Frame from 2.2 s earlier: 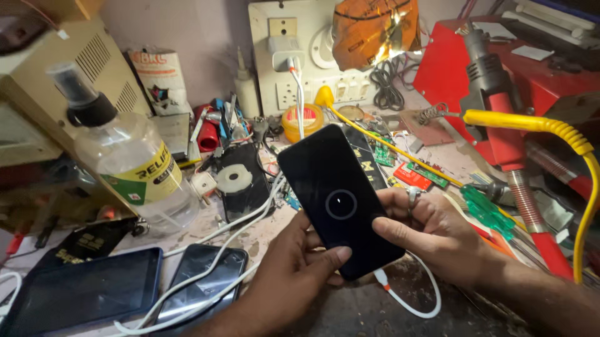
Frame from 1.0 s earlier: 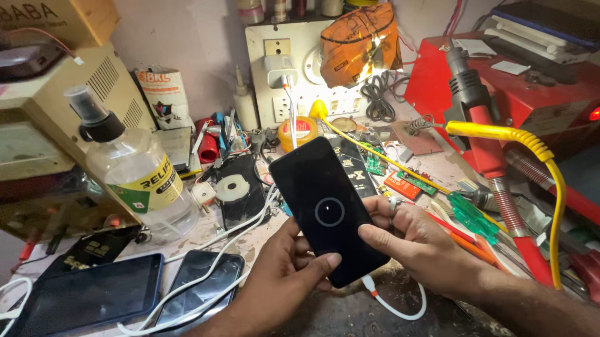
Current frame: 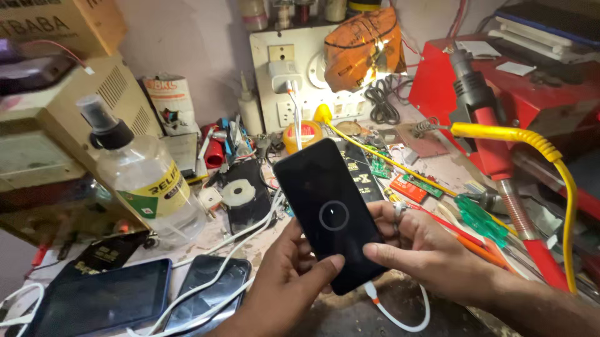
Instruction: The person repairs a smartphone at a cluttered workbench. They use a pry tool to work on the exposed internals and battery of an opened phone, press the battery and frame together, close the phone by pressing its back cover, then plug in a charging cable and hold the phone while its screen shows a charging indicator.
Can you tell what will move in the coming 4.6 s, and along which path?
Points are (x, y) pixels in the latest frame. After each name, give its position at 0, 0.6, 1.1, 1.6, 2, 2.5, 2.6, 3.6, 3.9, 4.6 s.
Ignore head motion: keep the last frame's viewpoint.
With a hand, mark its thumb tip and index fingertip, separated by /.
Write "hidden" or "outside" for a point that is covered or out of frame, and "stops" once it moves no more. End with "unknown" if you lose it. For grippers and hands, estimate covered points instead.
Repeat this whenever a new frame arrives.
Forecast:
right hand: (367, 253)/(347, 225) (368, 252)/(348, 222) (370, 252)/(352, 223) (368, 253)/(346, 224) (369, 253)/(347, 224) (369, 252)/(346, 224) (368, 252)/(348, 227) (364, 259)/(343, 223) (373, 250)/(346, 223) (373, 278)/(344, 219)

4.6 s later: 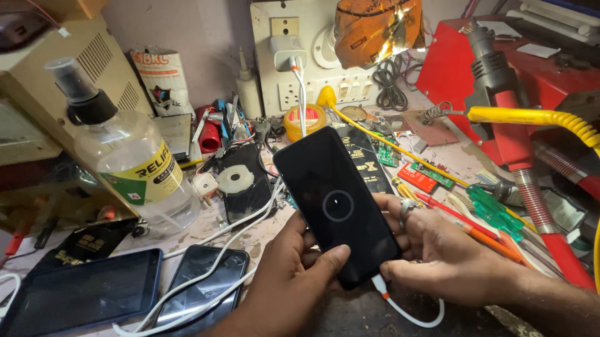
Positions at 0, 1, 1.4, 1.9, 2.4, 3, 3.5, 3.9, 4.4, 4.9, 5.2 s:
black smartphone with charging indicator: (337, 206) (339, 206) (339, 206) (339, 207) (341, 209) (340, 208) (343, 208) (344, 207) (340, 205) (328, 198) (325, 194)
left hand: (344, 253)/(336, 202) (345, 254)/(338, 208) (347, 254)/(338, 204) (347, 256)/(338, 206) (352, 255)/(341, 207) (349, 256)/(337, 210) (356, 259)/(346, 210) (355, 260)/(347, 210) (350, 256)/(340, 212) (338, 245)/(328, 205) (335, 240)/(327, 206)
right hand: (385, 273)/(353, 209) (395, 266)/(355, 206) (386, 271)/(356, 206) (383, 273)/(354, 206) (370, 293)/(354, 205) (387, 273)/(364, 202) (370, 291)/(350, 210) (373, 290)/(353, 206) (379, 302)/(354, 206) (426, 198)/(395, 183) (411, 201)/(386, 191)

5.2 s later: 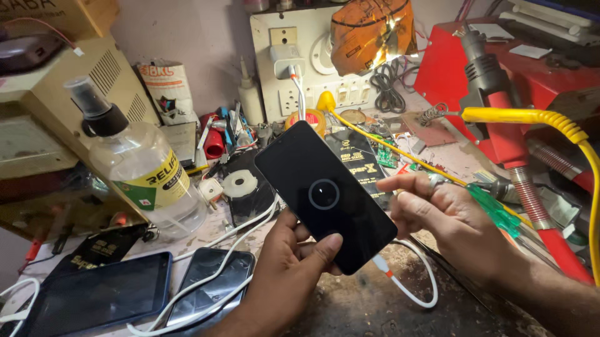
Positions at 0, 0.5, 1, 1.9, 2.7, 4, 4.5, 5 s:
black smartphone with charging indicator: (325, 196) (325, 196) (328, 198) (329, 201) (334, 207) stops
left hand: (336, 240)/(327, 208) (338, 241)/(327, 209) (340, 244)/(327, 211) (340, 245)/(329, 211) (340, 244)/(314, 195) (342, 245)/(326, 210) (342, 245)/(327, 207) (317, 228)/(330, 212)
right hand: (408, 200)/(384, 191) (392, 224)/(360, 200) (387, 216)/(363, 211) (386, 227)/(364, 213) (389, 236)/(362, 230) (377, 248)/(358, 220) (379, 254)/(356, 220) (382, 251)/(360, 217)

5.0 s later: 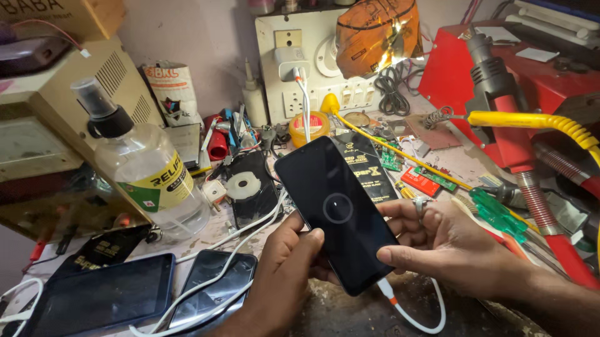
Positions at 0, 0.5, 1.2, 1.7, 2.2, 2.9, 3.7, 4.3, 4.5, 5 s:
black smartphone with charging indicator: (337, 213) (334, 213) (339, 209) (336, 204) (333, 205) (334, 207) (325, 195) (305, 184) (301, 189) (296, 188)
white charging cable with orange collars: (429, 330) (429, 330) (429, 330) (429, 330) (429, 330) (429, 330) (429, 330) (379, 242) (376, 248) (375, 246)
left hand: (321, 231)/(334, 215) (321, 220)/(328, 233) (348, 254)/(335, 220) (350, 260)/(329, 205) (349, 254)/(327, 200) (348, 257)/(323, 198) (347, 253)/(313, 190) (348, 252)/(328, 199) (358, 264)/(350, 222) (353, 255)/(343, 225)
right hand: (387, 255)/(365, 220) (386, 261)/(366, 220) (393, 251)/(372, 212) (389, 247)/(368, 209) (381, 267)/(366, 209) (379, 267)/(358, 213) (385, 236)/(372, 193) (382, 248)/(386, 232) (380, 257)/(383, 243) (378, 255)/(379, 233)

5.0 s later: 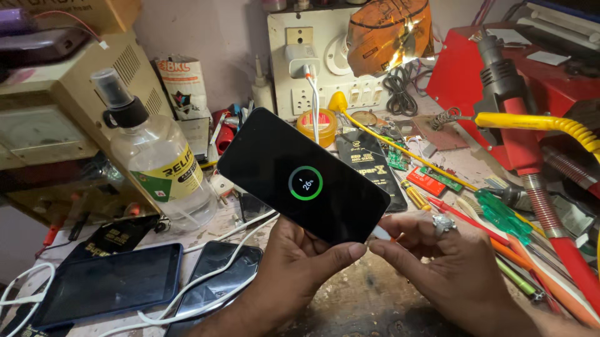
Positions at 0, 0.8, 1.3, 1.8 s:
white charging cable with orange collars: (385, 236) (403, 244) (408, 244) (397, 221)
left hand: (359, 250)/(349, 220) (362, 256)/(360, 232) (366, 261)/(365, 228) (358, 247)/(352, 212)
right hand: (383, 251)/(384, 230) (381, 245)/(388, 232) (388, 249)/(398, 230) (389, 231)/(389, 207)

